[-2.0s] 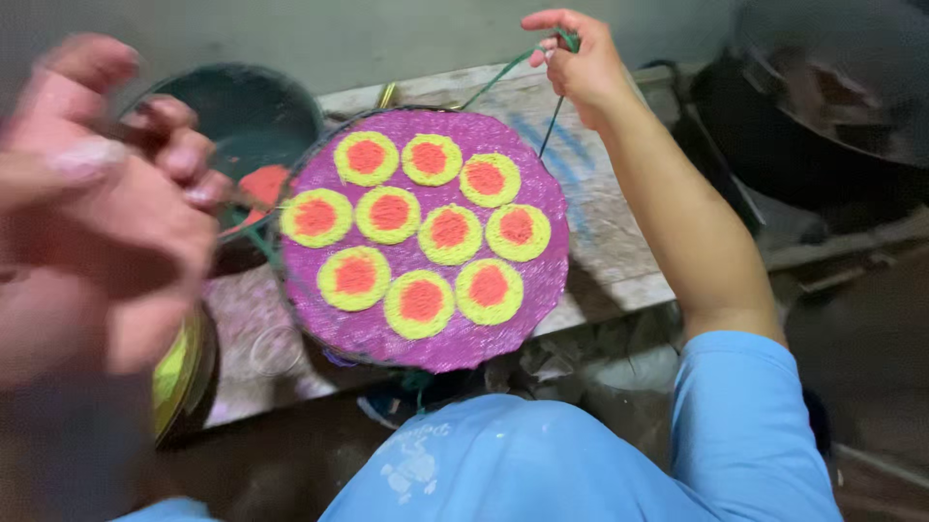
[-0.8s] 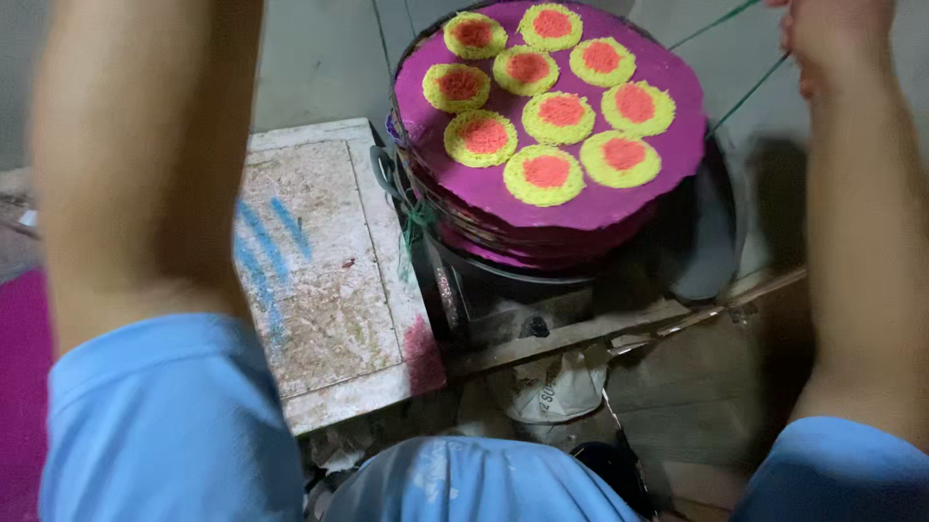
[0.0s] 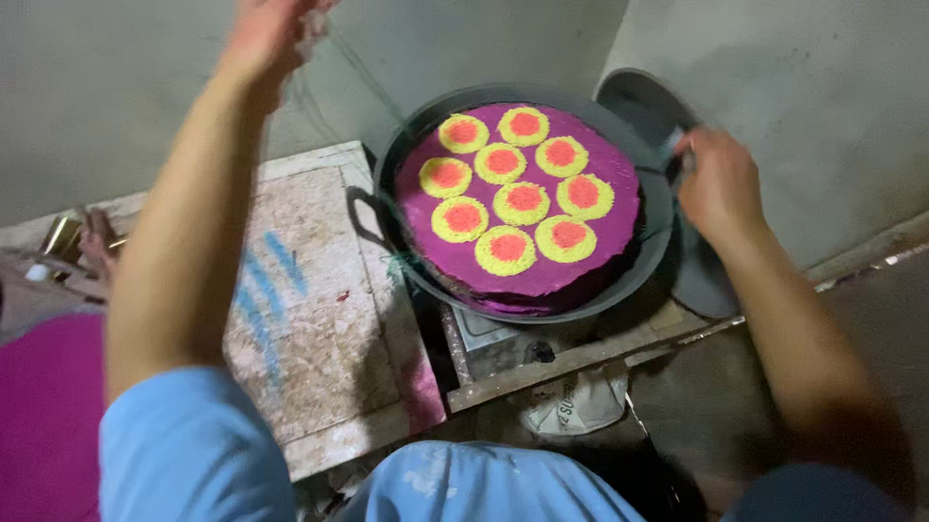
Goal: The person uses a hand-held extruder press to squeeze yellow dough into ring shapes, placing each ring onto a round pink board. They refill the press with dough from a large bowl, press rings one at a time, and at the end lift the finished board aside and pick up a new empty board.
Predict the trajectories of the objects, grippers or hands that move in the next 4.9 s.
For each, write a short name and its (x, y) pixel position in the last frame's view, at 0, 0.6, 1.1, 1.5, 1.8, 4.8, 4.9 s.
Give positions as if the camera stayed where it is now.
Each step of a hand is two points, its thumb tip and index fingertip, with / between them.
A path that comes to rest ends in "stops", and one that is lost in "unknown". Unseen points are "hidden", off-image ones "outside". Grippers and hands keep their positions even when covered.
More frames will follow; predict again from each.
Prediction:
stack of pink trays with yellow and red dough rounds: (520, 206) (513, 186) (513, 186) (513, 186) (513, 186) hidden hidden
large metal pot lid: (671, 160) (671, 160) (710, 151) (695, 115) (628, 117) hidden hidden
left hand: outside (405, 384)/(391, 354) (430, 388)/(407, 357) (403, 350)/(380, 327) (465, 329)/(448, 295) outside outside
right hand: (696, 163)/(680, 147) (769, 170)/(758, 165) (753, 113)/(728, 134) (786, 72)/(775, 95) (692, 26)/(699, 46) unknown

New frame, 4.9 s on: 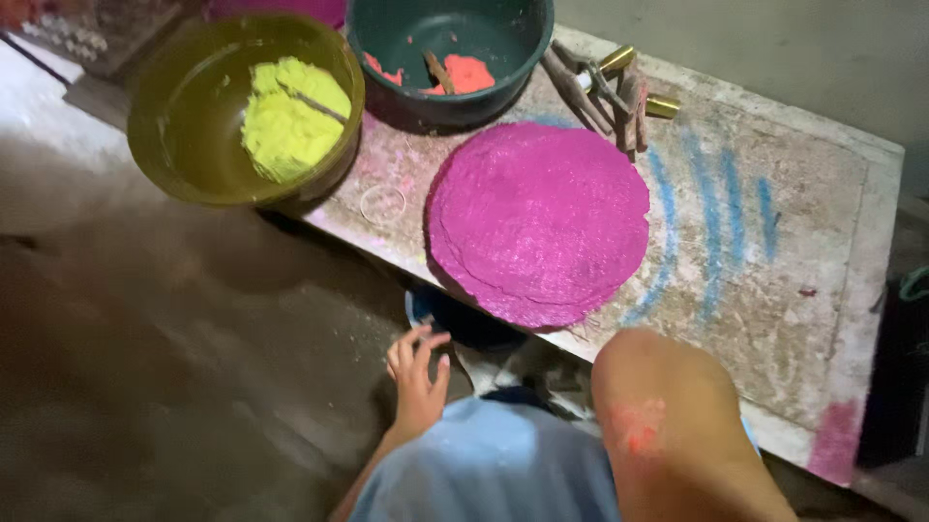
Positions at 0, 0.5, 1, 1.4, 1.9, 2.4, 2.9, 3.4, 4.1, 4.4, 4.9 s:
thin white plastic ring: (382, 203) (382, 203) (382, 203) (382, 203) (405, 197) (434, 189) (407, 169) stops
hand-held dough press with brass barrel: (585, 84) (585, 84) (585, 84) (585, 84) (585, 84) (585, 84) (550, 63) (582, 51) (493, 201) (468, 186) (459, 187)
left hand: (449, 360)/(448, 337) (463, 329)/(462, 308) (420, 280)/(423, 260) (284, 152)/(286, 133) (339, 178)/(351, 168) (393, 224)/(388, 197) (435, 210)/(422, 191) (424, 186)/(403, 165) (413, 129)/(466, 131) (401, 114)/(427, 131) (402, 134)/(422, 150)

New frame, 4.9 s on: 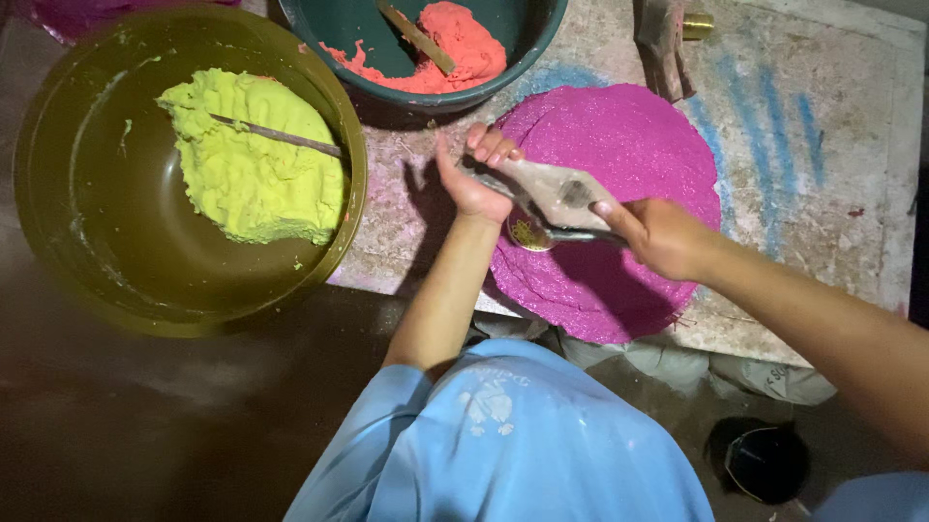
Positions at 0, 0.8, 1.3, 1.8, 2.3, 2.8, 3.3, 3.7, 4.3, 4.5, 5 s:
thin white plastic ring: (531, 231) (531, 231) (532, 216) (533, 128) stops
hand-held dough press with brass barrel: (552, 197) (560, 194) (734, 188) (629, 202) (412, 342) (145, 208) (181, 170) (117, 160) (133, 119) (114, 113) (81, 105)
long thin wooden spatula: (277, 135) (277, 135) (277, 135) (277, 135) (277, 135) (277, 135) (283, 89) (287, 58) (214, 109) (126, 106) (127, 107)
left hand: (436, 129)/(469, 146) (445, 130)/(494, 132) (538, 249)/(509, 168) (593, 263)/(627, 165) (396, 306)/(418, 283) (115, 244)/(175, 205) (210, 198)/(221, 195) (164, 185)/(164, 180) (184, 147)/(144, 121) (154, 130)/(110, 102) (120, 110)/(43, 70)
right hand: (598, 206)/(617, 240) (621, 197)/(627, 218) (774, 262)/(693, 257) (663, 281)/(672, 254) (476, 317)/(477, 268) (309, 81)/(268, 69) (290, 103)/(277, 81) (335, 67)/(324, 66) (279, 131)/(238, 100) (253, 143)/(183, 107) (236, 135)/(169, 99)

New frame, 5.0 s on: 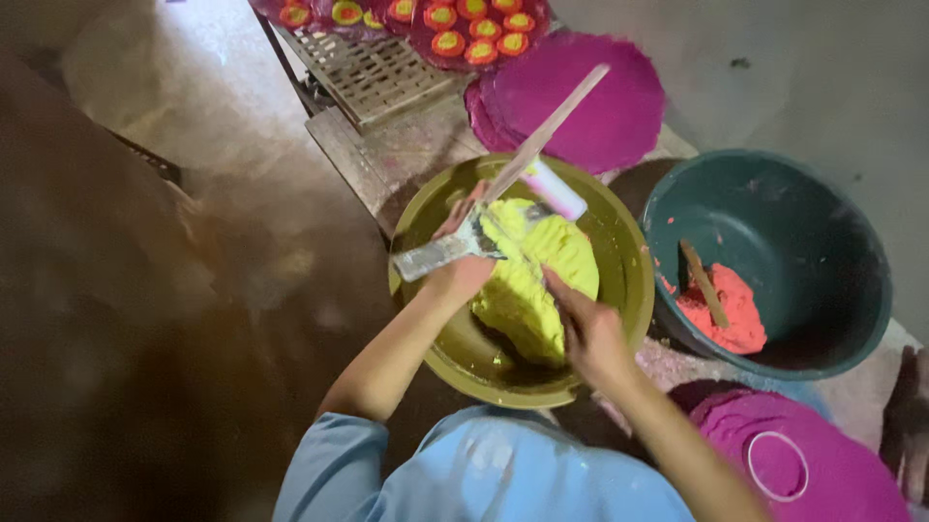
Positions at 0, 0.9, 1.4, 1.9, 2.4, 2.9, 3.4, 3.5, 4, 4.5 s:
hand-held dough press with brass barrel: (486, 225) (532, 277) (506, 275) (484, 239) (495, 260) (524, 287) outside outside outside outside
long thin wooden spatula: (525, 258) (566, 291) (537, 294) (524, 269) (521, 292) (569, 330) stops
left hand: (499, 239)/(491, 200) (518, 290)/(525, 236) (499, 298)/(513, 246) (485, 248)/(458, 192) (490, 266)/(484, 210) (518, 337)/(527, 338) outside outside (726, 488)/(749, 436) (651, 498)/(650, 439)
right hand: (565, 316)/(551, 270) (584, 315)/(581, 309) (584, 324)/(579, 302) (558, 317)/(548, 277) (577, 337)/(551, 291) (668, 323)/(676, 243) outside outside outside outside

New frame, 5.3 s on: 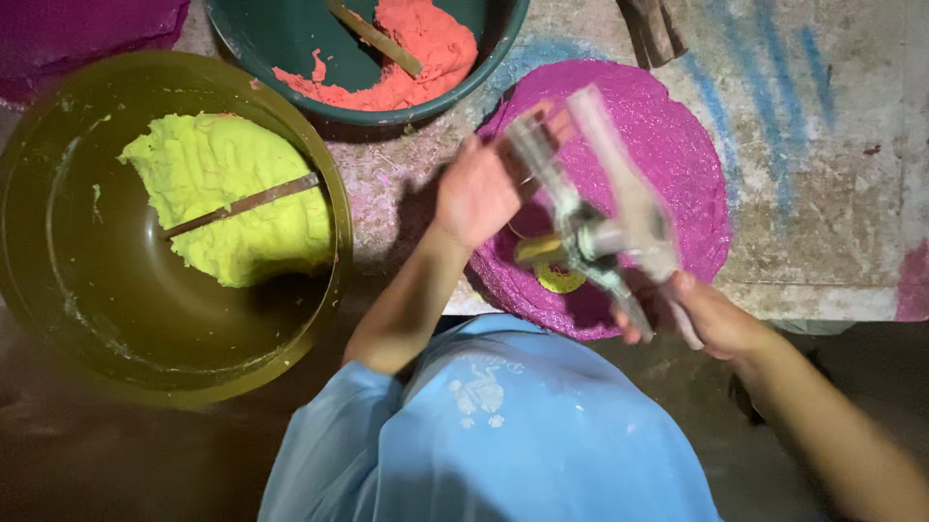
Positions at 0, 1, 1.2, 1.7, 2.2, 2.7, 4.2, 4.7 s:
thin white plastic ring: (531, 218) (531, 218) (531, 218) (531, 218) (536, 205) (538, 206) (530, 191) (530, 191)
hand-held dough press with brass barrel: (607, 229) (565, 171) (545, 164) (586, 164) (704, 180) (751, 220) (749, 199) (714, 181)
left hand: (485, 157)/(539, 116) (448, 92)/(474, 108) (424, 75)/(454, 96) (467, 98)/(506, 99) (527, 246)/(550, 234) (524, 229)/(530, 222) (536, 148)/(505, 71) (518, 230)/(515, 187)
right hand: (675, 274)/(615, 289) (608, 201)/(631, 221) (590, 197)/(607, 209) (646, 199)/(669, 215) (771, 255)/(679, 244) (802, 299)/(696, 268) (766, 277)/(677, 260) (742, 259)/(667, 234)

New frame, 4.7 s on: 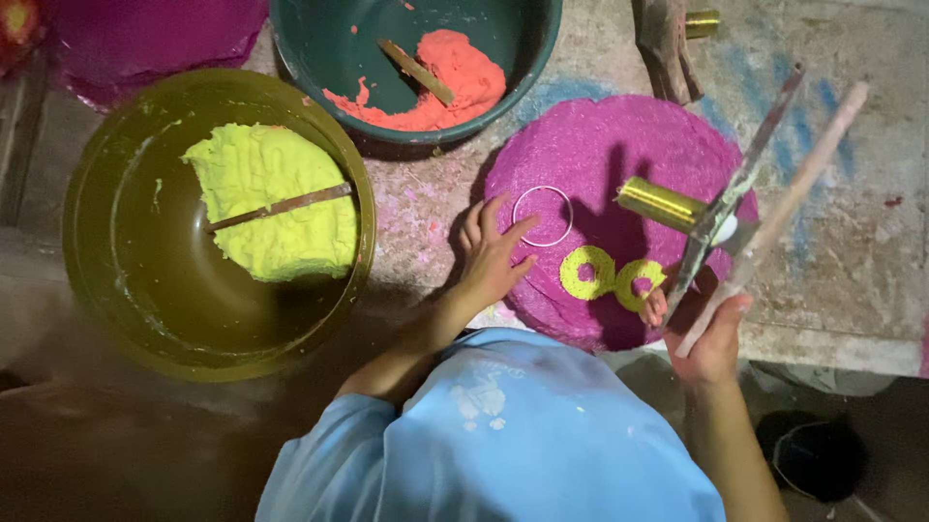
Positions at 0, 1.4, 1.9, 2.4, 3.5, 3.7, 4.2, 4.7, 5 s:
thin white plastic ring: (543, 216) (543, 216) (543, 216) (543, 216) (543, 216) (547, 217) (562, 156) (546, 135) (546, 135)
hand-held dough press with brass barrel: (726, 225) (737, 237) (606, 213) (547, 189) (616, 195) (713, 186) (777, 215) (539, 330) (443, 352)
round pink board: (617, 222) (604, 198) (599, 188) stops
left hand: (534, 258)/(533, 217) (542, 244)/(524, 166) (507, 147)/(551, 118) (433, 116)/(470, 137) (506, 146)/(546, 130) (545, 252)/(543, 161) (568, 201)/(567, 97) (545, 341)/(580, 299) (405, 301)/(417, 301)
right hand: (751, 302)/(678, 273) (761, 318)/(689, 287) (671, 263)/(642, 301) (599, 206)/(616, 240) (694, 217)/(689, 243) (778, 251)/(719, 272) (778, 287)/(719, 295) (631, 325)/(614, 238) (532, 309)/(543, 278)

